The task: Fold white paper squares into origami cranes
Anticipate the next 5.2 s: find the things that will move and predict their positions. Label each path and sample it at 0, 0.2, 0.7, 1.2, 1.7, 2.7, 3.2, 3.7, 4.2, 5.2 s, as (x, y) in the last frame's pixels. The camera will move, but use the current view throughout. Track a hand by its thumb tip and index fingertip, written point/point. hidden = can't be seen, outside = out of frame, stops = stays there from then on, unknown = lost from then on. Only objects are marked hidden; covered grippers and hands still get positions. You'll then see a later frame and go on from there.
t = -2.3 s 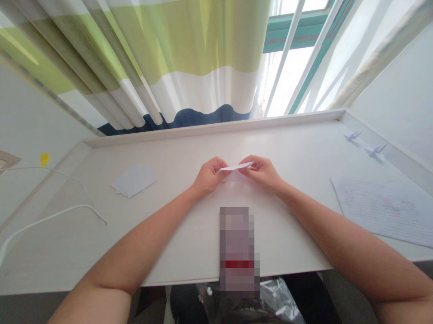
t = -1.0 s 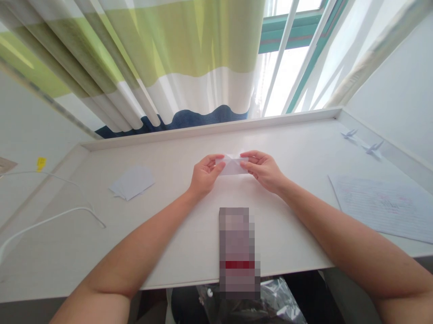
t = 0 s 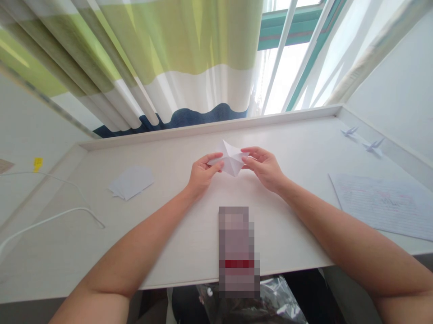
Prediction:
right hand: (241, 158)/(241, 153) (240, 160)/(240, 153) (237, 164)/(235, 157) (236, 161)/(237, 149) (239, 159)/(238, 154) (235, 166)/(235, 159) (235, 166)/(236, 160) (233, 166)/(235, 155) (234, 164)/(234, 160) (235, 165)/(234, 159)

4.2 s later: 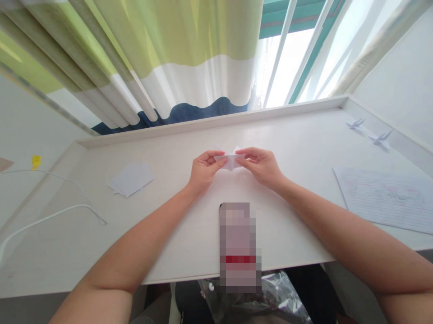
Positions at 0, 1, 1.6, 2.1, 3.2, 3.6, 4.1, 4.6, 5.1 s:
left hand: (230, 160)/(223, 155) (226, 157)/(216, 156) (232, 161)/(221, 158) (233, 163)/(225, 160) (229, 159)/(225, 154) (230, 159)/(225, 156) (231, 162)/(227, 158) (230, 164)/(226, 160) (236, 171)/(221, 163)
right hand: (235, 159)/(235, 156) (235, 161)/(234, 154) (238, 159)/(248, 147) (237, 160)/(241, 145) (235, 161)/(236, 156) (235, 163)/(242, 155) (236, 163)/(241, 141) (237, 161)/(241, 160) (236, 163)/(236, 163)

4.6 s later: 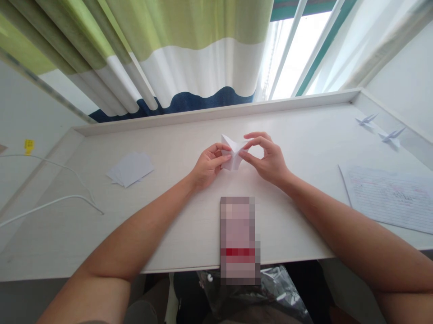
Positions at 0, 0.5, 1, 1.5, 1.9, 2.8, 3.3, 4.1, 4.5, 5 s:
left hand: (234, 156)/(229, 153) (239, 163)/(223, 155) (234, 154)/(228, 154) (232, 150)/(228, 154) (233, 151)/(229, 153) (233, 151)/(222, 151) (228, 148)/(219, 150) (235, 153)/(228, 154) (234, 153)/(228, 155) (230, 153)/(232, 154)
right hand: (240, 154)/(244, 152) (239, 155)/(240, 155) (238, 157)/(237, 146) (236, 159)/(237, 151) (238, 154)/(242, 153) (239, 152)/(240, 150) (248, 139)/(245, 140) (241, 149)/(242, 150) (245, 145)/(242, 142) (240, 152)/(237, 147)

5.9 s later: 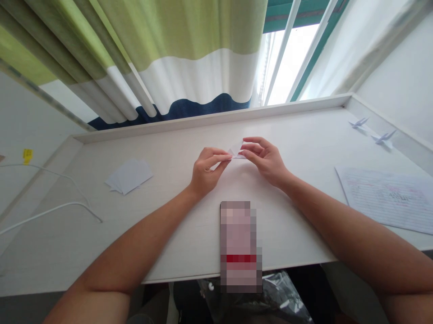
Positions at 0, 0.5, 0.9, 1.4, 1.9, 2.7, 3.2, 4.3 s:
partly folded white paper square: (237, 154) (237, 161) (241, 164) (236, 160) (236, 158) (236, 157) (234, 151) (234, 153)
left hand: (230, 160)/(234, 159) (232, 164)/(237, 164) (235, 161)/(232, 160) (233, 156)/(229, 155) (232, 155)/(228, 155) (230, 151)/(227, 151) (229, 158)/(226, 149) (229, 158)/(222, 150)
right hand: (242, 152)/(243, 141) (239, 160)/(236, 162) (240, 161)/(241, 165) (241, 152)/(239, 156) (240, 164)/(235, 153) (242, 154)/(242, 150) (242, 157)/(245, 143) (241, 155)/(242, 150)

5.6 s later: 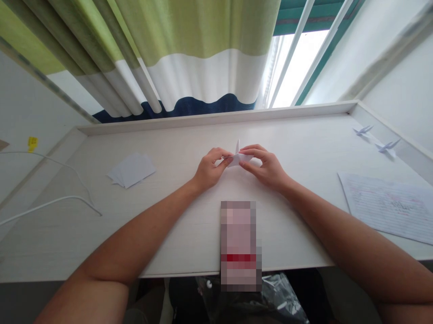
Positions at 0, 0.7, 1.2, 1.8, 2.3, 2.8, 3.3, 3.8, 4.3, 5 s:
left hand: (235, 158)/(234, 160) (234, 162)/(236, 161) (237, 161)/(237, 161) (235, 159)/(236, 155) (234, 153)/(232, 147) (237, 158)/(232, 150) (236, 156)/(229, 149) (236, 157)/(233, 150) (238, 157)/(234, 153) (236, 156)/(233, 155)
right hand: (239, 162)/(237, 157) (238, 164)/(236, 160) (238, 163)/(238, 161) (245, 154)/(245, 145) (249, 151)/(253, 140) (243, 159)/(242, 149) (246, 155)/(248, 135) (243, 157)/(243, 152) (245, 155)/(244, 153) (244, 157)/(246, 156)

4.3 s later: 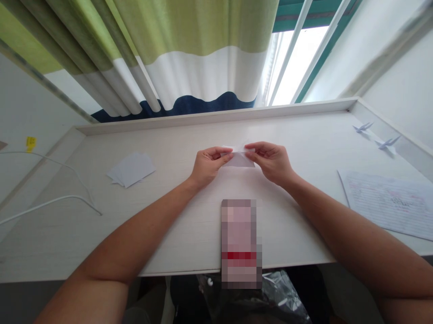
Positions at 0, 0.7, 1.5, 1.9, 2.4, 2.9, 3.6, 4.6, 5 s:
left hand: (238, 156)/(233, 151) (235, 155)/(233, 153) (237, 154)/(232, 157) (237, 153)/(229, 157) (239, 158)/(233, 158) (240, 160)/(240, 156) (242, 160)/(241, 157) (241, 156)/(240, 154) (234, 149)/(236, 159)
right hand: (244, 153)/(244, 151) (243, 155)/(246, 155) (247, 150)/(248, 141) (249, 149)/(256, 143) (248, 149)/(245, 151) (241, 155)/(244, 155) (239, 157)/(240, 159) (238, 159)/(243, 157) (242, 158)/(245, 155)

